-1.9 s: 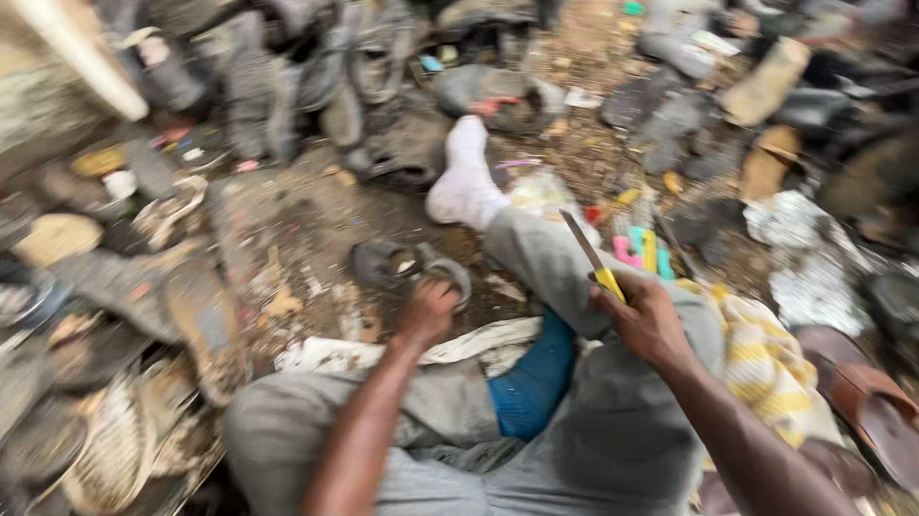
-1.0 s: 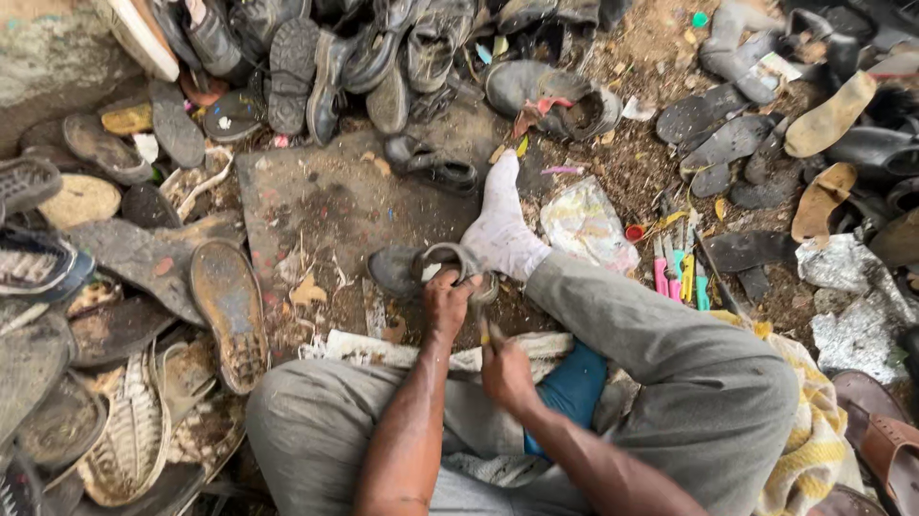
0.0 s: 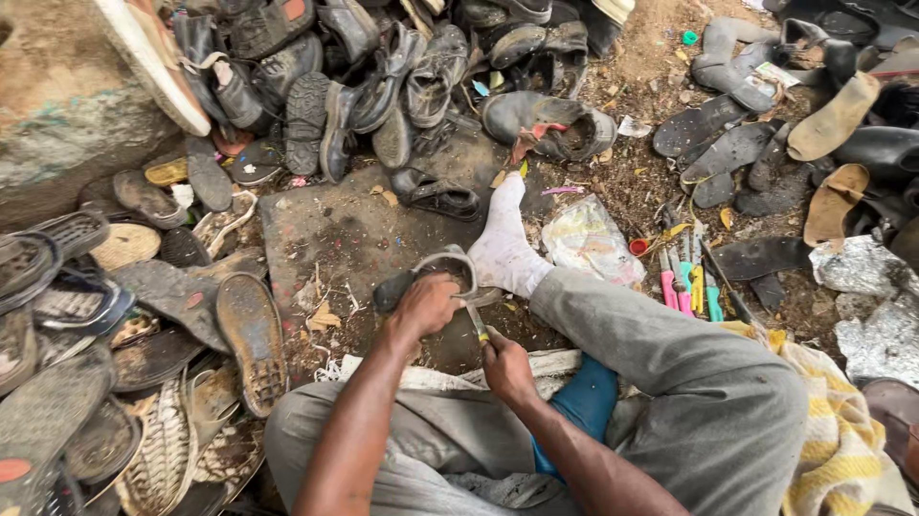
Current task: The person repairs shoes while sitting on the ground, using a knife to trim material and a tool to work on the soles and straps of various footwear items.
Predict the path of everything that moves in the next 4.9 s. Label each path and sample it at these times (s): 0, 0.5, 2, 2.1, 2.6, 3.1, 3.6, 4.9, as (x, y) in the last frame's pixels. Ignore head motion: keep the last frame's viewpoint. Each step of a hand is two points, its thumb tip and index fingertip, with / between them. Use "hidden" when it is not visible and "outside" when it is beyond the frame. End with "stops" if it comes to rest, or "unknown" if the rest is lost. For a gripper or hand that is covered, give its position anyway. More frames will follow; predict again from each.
yellow-handled knife: (480, 330) (468, 338) (514, 335) (509, 330) (503, 368) (475, 367) hidden (494, 354)
grey strapped shoe with tan sole: (431, 284) (437, 292) (447, 297) (449, 298) (460, 312) (460, 305) (457, 306) (474, 320)
left hand: (450, 302)/(452, 305) (456, 290)/(454, 291) (492, 316)/(484, 324) (493, 317)/(487, 323) (495, 310)/(488, 326) (448, 287)/(452, 286) (460, 311)/(445, 317) (485, 251)/(465, 239)
right hand: (486, 339)/(487, 323) (467, 339)/(471, 333) (516, 344)/(517, 331) (511, 334)/(510, 322) (503, 375)/(503, 364) (480, 380)/(482, 370) (488, 315)/(486, 301) (515, 385)/(508, 370)

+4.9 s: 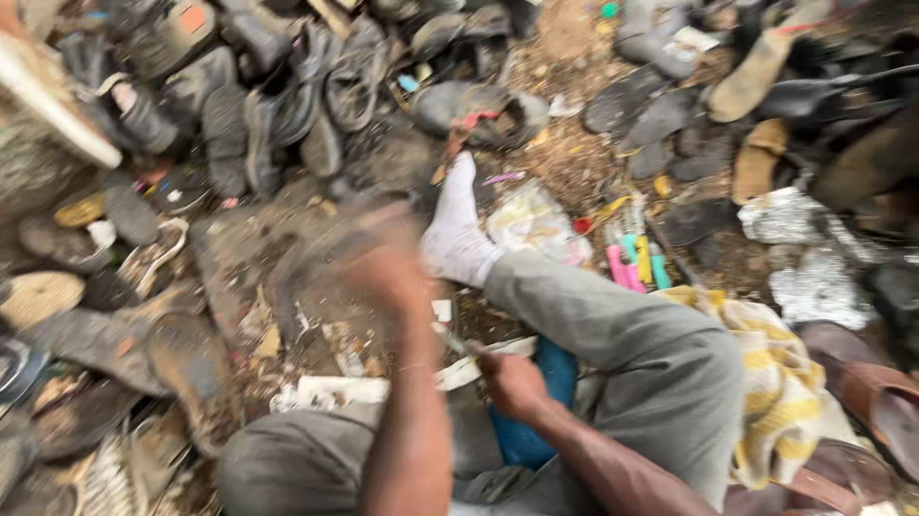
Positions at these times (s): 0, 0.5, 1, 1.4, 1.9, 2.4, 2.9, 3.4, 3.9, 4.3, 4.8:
yellow-handled knife: (462, 347) (488, 317) (490, 326) (470, 339) (468, 332) (492, 311) (458, 361) (433, 304) (424, 303) (434, 309) (427, 340)
grey strapped shoe with tan sole: (438, 315) (433, 306) (330, 342) (221, 319) (34, 279) stops
small black strapped shoe: (386, 188) (386, 188) (386, 188) (386, 188) (409, 228) (387, 281) (383, 283) (395, 288) (389, 283) (395, 287) (399, 293)
left hand: (434, 248)/(413, 237) (436, 317)/(413, 321) (287, 369)/(295, 377) (372, 203)/(345, 202) (380, 263)/(379, 238) (385, 315)/(371, 307) (391, 313)/(384, 314) (408, 314)/(393, 321) stops
right hand: (486, 375)/(478, 360) (496, 333)/(495, 311) (498, 341)/(494, 321) (480, 354)/(475, 335) (475, 345)/(471, 330) (498, 327)/(495, 310) (467, 374)/(466, 347) (436, 314)/(429, 306) (425, 308)/(443, 338) (437, 329)/(436, 319) (434, 344)/(429, 329)

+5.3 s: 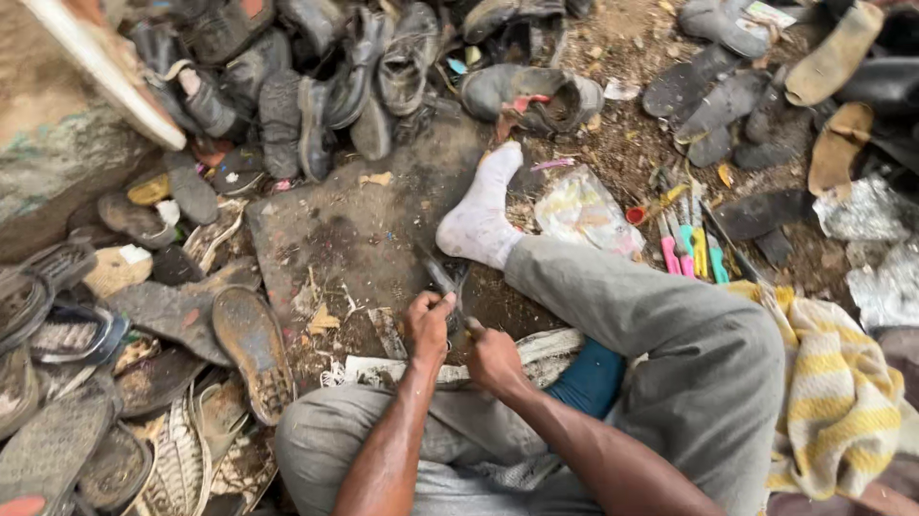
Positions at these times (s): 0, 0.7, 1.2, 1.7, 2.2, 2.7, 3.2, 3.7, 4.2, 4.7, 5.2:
yellow-handled knife: (471, 327) (484, 360) (487, 335) (480, 335) (476, 320) (486, 335) (488, 327) (490, 319) (494, 338) (486, 346) (485, 365)
small black strapped shoe: (447, 284) (463, 289) (481, 285) (495, 276) (494, 270) (476, 281) (454, 300) (441, 315) (431, 324) (436, 327) (438, 333)
left hand: (450, 293)/(447, 304) (461, 297)/(465, 299) (455, 288)/(469, 280) (492, 320)/(488, 312) (506, 292)/(501, 281) (490, 312)/(477, 308) (473, 294)/(462, 294) (482, 296)/(471, 300) (473, 298)/(462, 301) (462, 297)/(460, 297) (454, 302)/(443, 302)
right hand: (475, 345)/(467, 325) (490, 382)/(484, 353) (489, 348)/(490, 332) (473, 336)/(469, 351) (464, 327)/(459, 339) (479, 334)/(478, 350) (475, 304)/(485, 313) (489, 323)/(499, 337) (492, 331)/(506, 346) (486, 353)/(499, 363) (490, 368)/(510, 383)

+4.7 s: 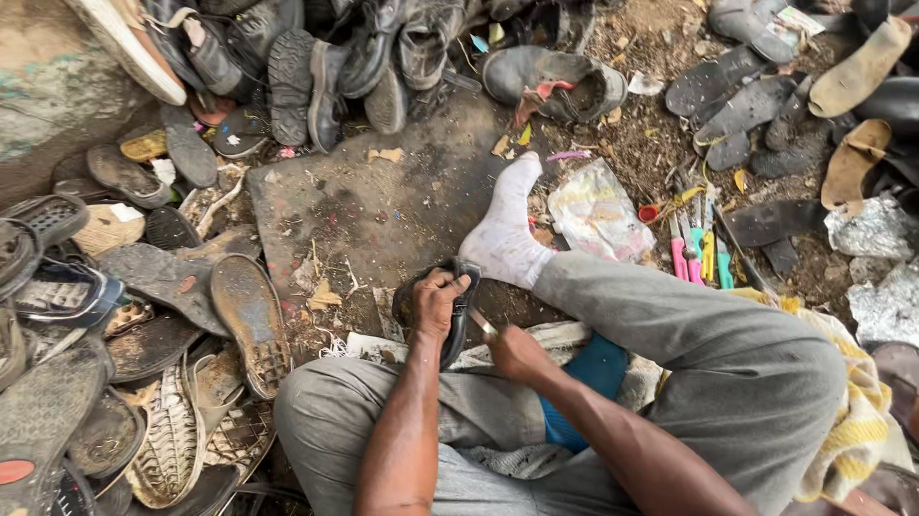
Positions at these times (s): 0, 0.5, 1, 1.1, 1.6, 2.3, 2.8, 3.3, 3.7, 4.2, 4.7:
yellow-handled knife: (487, 328) (485, 347) (487, 292) (486, 288) (498, 342) (495, 347) (485, 343) (474, 338) (465, 334) (521, 308) (518, 312)
small black strapped shoe: (441, 307) (442, 312) (452, 283) (448, 287) (461, 280) (454, 275) (446, 274) (448, 287) (453, 311) (451, 282) (440, 283)
left hand: (470, 278)/(467, 278) (461, 282)/(450, 281) (489, 304)/(476, 299) (489, 299)/(480, 297) (482, 288)/(480, 291) (464, 283)/(442, 273) (458, 292)/(451, 300) (438, 302)/(433, 316) (433, 327)/(423, 336) (472, 290)/(442, 281) (493, 316)/(453, 286)
right hand: (486, 335)/(499, 346) (491, 350)/(508, 367) (492, 309)/(499, 317) (496, 303)/(502, 309) (494, 338)/(508, 361) (490, 341)/(497, 356) (473, 279)/(471, 271) (478, 326)/(490, 340) (496, 349)/(495, 348) (540, 326)/(520, 299) (521, 313)/(508, 304)

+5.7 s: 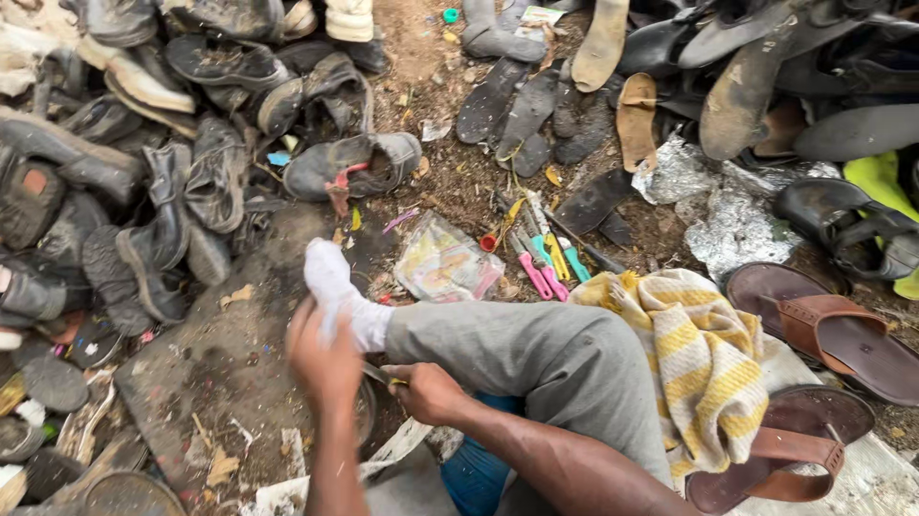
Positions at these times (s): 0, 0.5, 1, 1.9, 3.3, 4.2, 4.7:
yellow-handled knife: (388, 378) (401, 395) (390, 435) (405, 418) (382, 396) (367, 423) (364, 421)
dark grey strapped shoe: (167, 208) (167, 208) (167, 208) (302, 403) (306, 405) (330, 394) (337, 384)
left hand: (354, 320)/(333, 305) (232, 504)/(232, 486) (250, 264)/(192, 258) (311, 437)/(307, 428) (328, 396)/(326, 408) (337, 406)/(339, 408) (334, 397)/(339, 411)
right hand: (394, 392)/(382, 375) (404, 410)/(394, 387) (402, 450)/(394, 428) (414, 429)/(409, 410) (401, 420)/(384, 387) (371, 437)/(367, 424) (367, 431)/(364, 423)

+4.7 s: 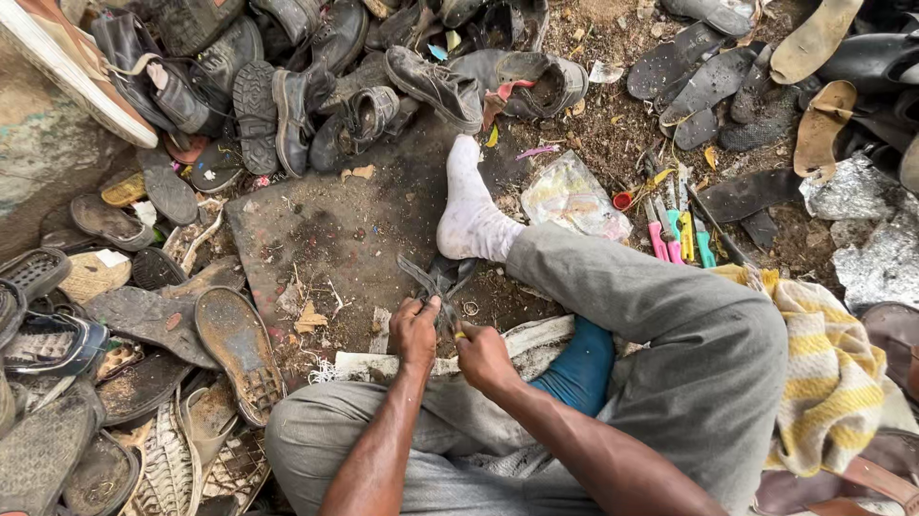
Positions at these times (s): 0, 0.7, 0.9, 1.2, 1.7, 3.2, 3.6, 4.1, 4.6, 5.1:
yellow-handled knife: (457, 328) (467, 359) (490, 287) (436, 289) (473, 271) hidden (487, 349) (495, 352) (469, 361) (491, 362)
dark grey strapped shoe: (444, 287) (441, 286) (444, 293) (427, 300) (417, 301) (472, 294) (473, 300) (470, 297) (469, 300) (491, 296)
left hand: (434, 300)/(433, 314) (424, 300)/(425, 302) (440, 322)/(452, 315) (443, 341)/(448, 330) (436, 328)/(438, 317) (456, 298)/(464, 304) (448, 304)/(459, 300) (421, 310)/(431, 303) (422, 306)/(431, 299) (478, 338)/(478, 333)
right hand: (459, 337)/(454, 331) (476, 361)/(469, 344) (487, 305)/(492, 295) (450, 299)/(444, 284) (470, 285)/(469, 267) (489, 352)/(491, 358) (491, 372)/(490, 366) (495, 354)/(498, 357) (463, 365)/(459, 367) (490, 366)/(490, 374)

